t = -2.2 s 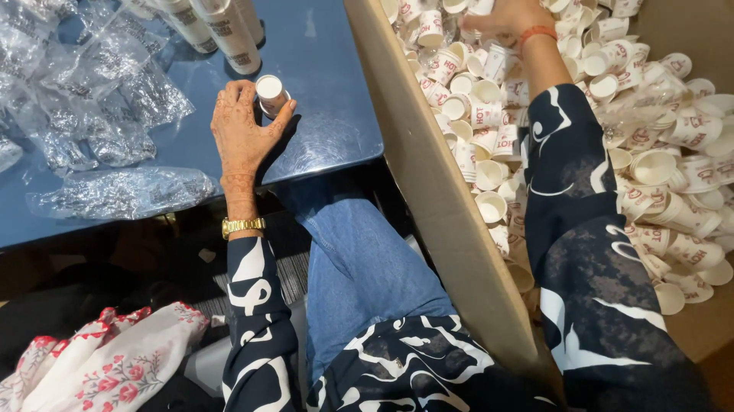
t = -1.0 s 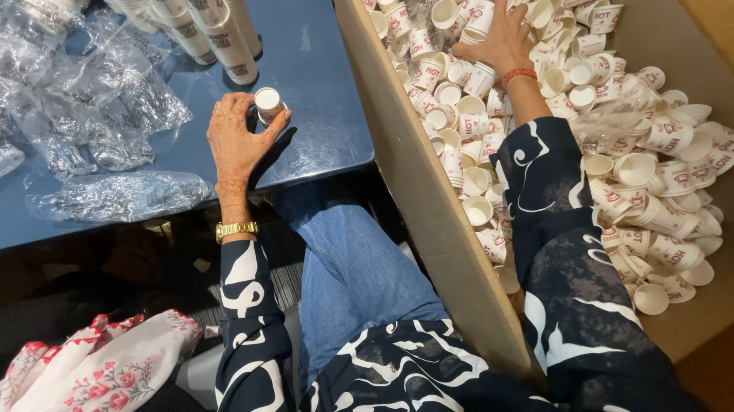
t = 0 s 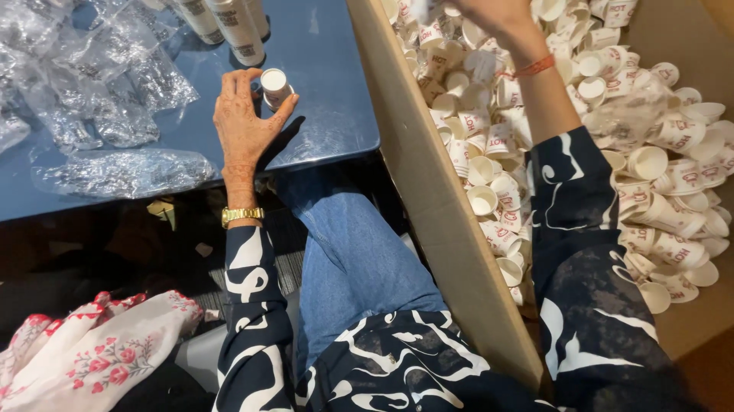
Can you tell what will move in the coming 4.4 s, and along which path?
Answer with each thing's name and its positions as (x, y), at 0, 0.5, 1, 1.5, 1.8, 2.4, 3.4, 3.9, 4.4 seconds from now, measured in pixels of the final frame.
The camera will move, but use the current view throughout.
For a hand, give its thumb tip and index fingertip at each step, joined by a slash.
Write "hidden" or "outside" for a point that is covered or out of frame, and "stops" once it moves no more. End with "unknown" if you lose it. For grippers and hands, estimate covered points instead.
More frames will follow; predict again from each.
bunch of nested white paper cups with red print: (429, 9) (265, 17) (227, 102) (204, 98) (190, 101) (193, 90) (202, 86) stops
left hand: (295, 100)/(260, 75) (298, 106)/(231, 53) (277, 107)/(184, 90) (241, 96)/(161, 76) (228, 94)/(148, 86) (226, 86)/(149, 70) (233, 84)/(160, 63) (234, 85)/(165, 66) (234, 85)/(176, 71)
right hand: outside/(418, 8) (268, 68)/outside (242, 148)/(205, 83) (234, 136)/(217, 49) (239, 120)/(218, 60) (249, 72)/(253, 18) (277, 73)/(282, 35) unknown

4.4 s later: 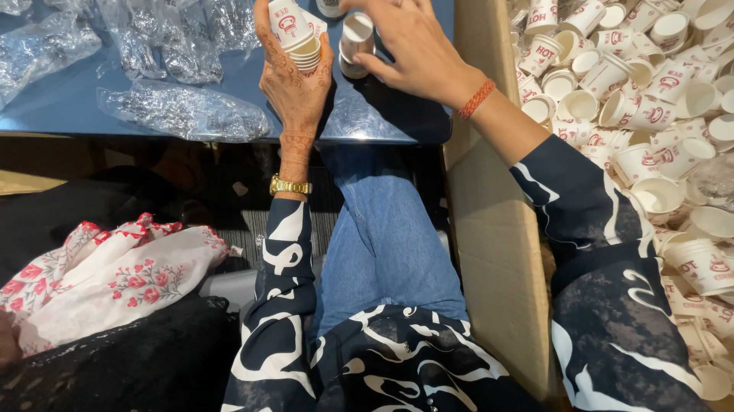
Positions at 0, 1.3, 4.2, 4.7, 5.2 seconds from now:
bunch of nested white paper cups with red print: (296, 37) (293, 33) (323, 56) (312, 53) (292, 51)
left hand: (325, 41)/(273, 15) (323, 35)/(257, 6) (351, 52)/(310, 16) (339, 39)/(309, 22) (254, 36)/(258, 16)
right hand: (361, 55)/(359, 6) (361, 54)/(371, 21) unknown

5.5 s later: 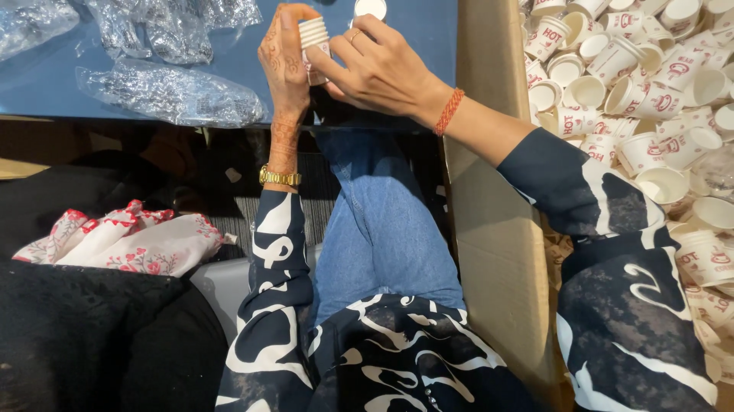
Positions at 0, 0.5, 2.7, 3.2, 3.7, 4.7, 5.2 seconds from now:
bunch of nested white paper cups with red print: (314, 48) (306, 35) (291, 53) (286, 47) (301, 41) (288, 28) (309, 39)
left hand: (285, 17)/(312, 17) (298, 39)/(268, 6) (252, 29)/(284, 14) (249, 21)/(277, 6) (253, 17)/(282, 6) (263, 20)/(281, 11) (290, 19)/(308, 11)
right hand: (329, 82)/(316, 48) (332, 73)/(303, 60) unknown

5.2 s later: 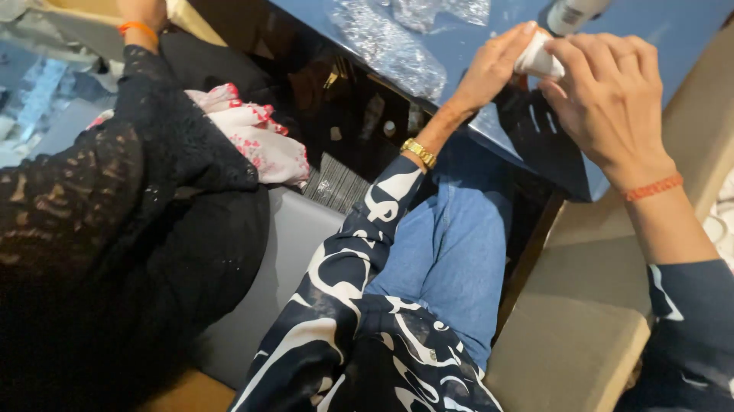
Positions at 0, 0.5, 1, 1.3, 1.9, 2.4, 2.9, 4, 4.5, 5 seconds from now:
stack of upside-down paper cups: (555, 76) (555, 76) (555, 76) (555, 76) (531, 67) (530, 64) (530, 73) (548, 76) (562, 88) (567, 88)
bunch of nested white paper cups with red print: (537, 55) (521, 34) (528, 34) (525, 27) hidden hidden hidden hidden hidden hidden
left hand: (527, 30)/(542, 33) (505, 21)/(516, 29) (530, 52)/(505, 41) (520, 54)/(528, 23) (546, 80)/(537, 26) (547, 83)/(543, 40) (545, 99)/(543, 47) (582, 109)/(572, 69) (574, 130)/(570, 81) (572, 126)/(569, 84)
right hand: (547, 94)/(560, 58) (619, 64)/(607, 42) (552, 78)/(585, 19) (528, 86)/(579, 15) (533, 89)/(562, 20) (518, 113)/(551, 26) (519, 115)/(543, 30) unknown

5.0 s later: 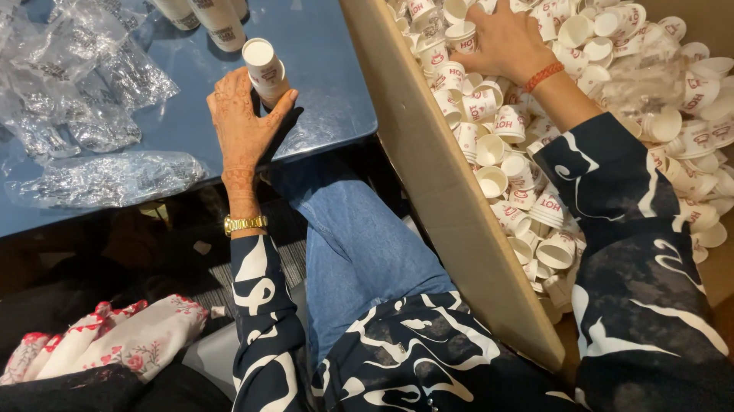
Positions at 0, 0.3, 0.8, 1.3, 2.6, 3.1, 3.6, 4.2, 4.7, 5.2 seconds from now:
stack of upside-down paper cups: (266, 73) (264, 72) (238, 68) stops
handful of white paper cups with red print: (468, 32) (498, 17) (457, 19) (262, 107) (284, 55) (262, 106) (243, 106) (265, 66) (276, 91) (278, 89)
white paper cup with red print: hidden hidden hidden hidden (215, 95) (221, 98) (315, 189) (124, 77) outside (239, 36)
left hand: (297, 95)/(261, 72) (298, 105)/(253, 71) (232, 96)/(192, 85) (265, 133)/(225, 112) (223, 113)/(180, 82) (247, 105)/(198, 105) (320, 196)/(297, 183) (168, 89)/(99, 93) (231, 25)/outside (264, 63)/(228, 33)
right hand: (454, 62)/(470, 18) (488, 48)/(512, 4) outside/(459, 5) (246, 121)/(239, 93) (283, 24)/(267, 32) (251, 102)/(259, 99) (231, 118)/(246, 91) (252, 83)/(279, 52) (276, 119)/(284, 71) (271, 112)/(300, 71)

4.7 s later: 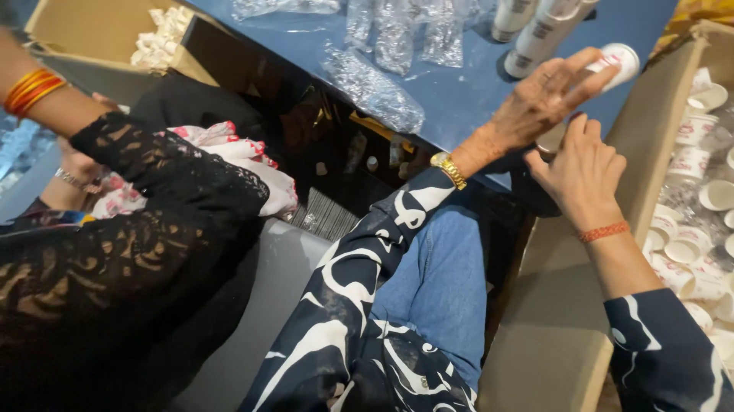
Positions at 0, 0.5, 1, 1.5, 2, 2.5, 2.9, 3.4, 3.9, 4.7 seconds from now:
handful of white paper cups with red print: (552, 140) (551, 140) (551, 140) (552, 134) (527, 144) (528, 137) (530, 132) (521, 156) (529, 145) (548, 146)
white paper cup with red print: (611, 66) (594, 91) (561, 85) (553, 92) (553, 92) (553, 92) (553, 92) hidden hidden hidden
left hand: (582, 79)/(611, 57) (580, 119)/(594, 85) (574, 97)/(576, 57) (551, 119)/(515, 65) (529, 147)/(528, 134) (501, 136)/(513, 137) (507, 132)/(517, 126) (541, 73)/(532, 41) (516, 113)/(510, 91) (570, 110)/(565, 81)
right hand: (528, 155)/(574, 134) (525, 148)/(577, 142) (525, 155)/(573, 139) (522, 140)/(576, 141) (514, 162)/(545, 129) (523, 137)/(557, 111) (534, 132)/(559, 111) (517, 151)/(544, 148) (518, 150)/(555, 139) (539, 149)/(545, 161)

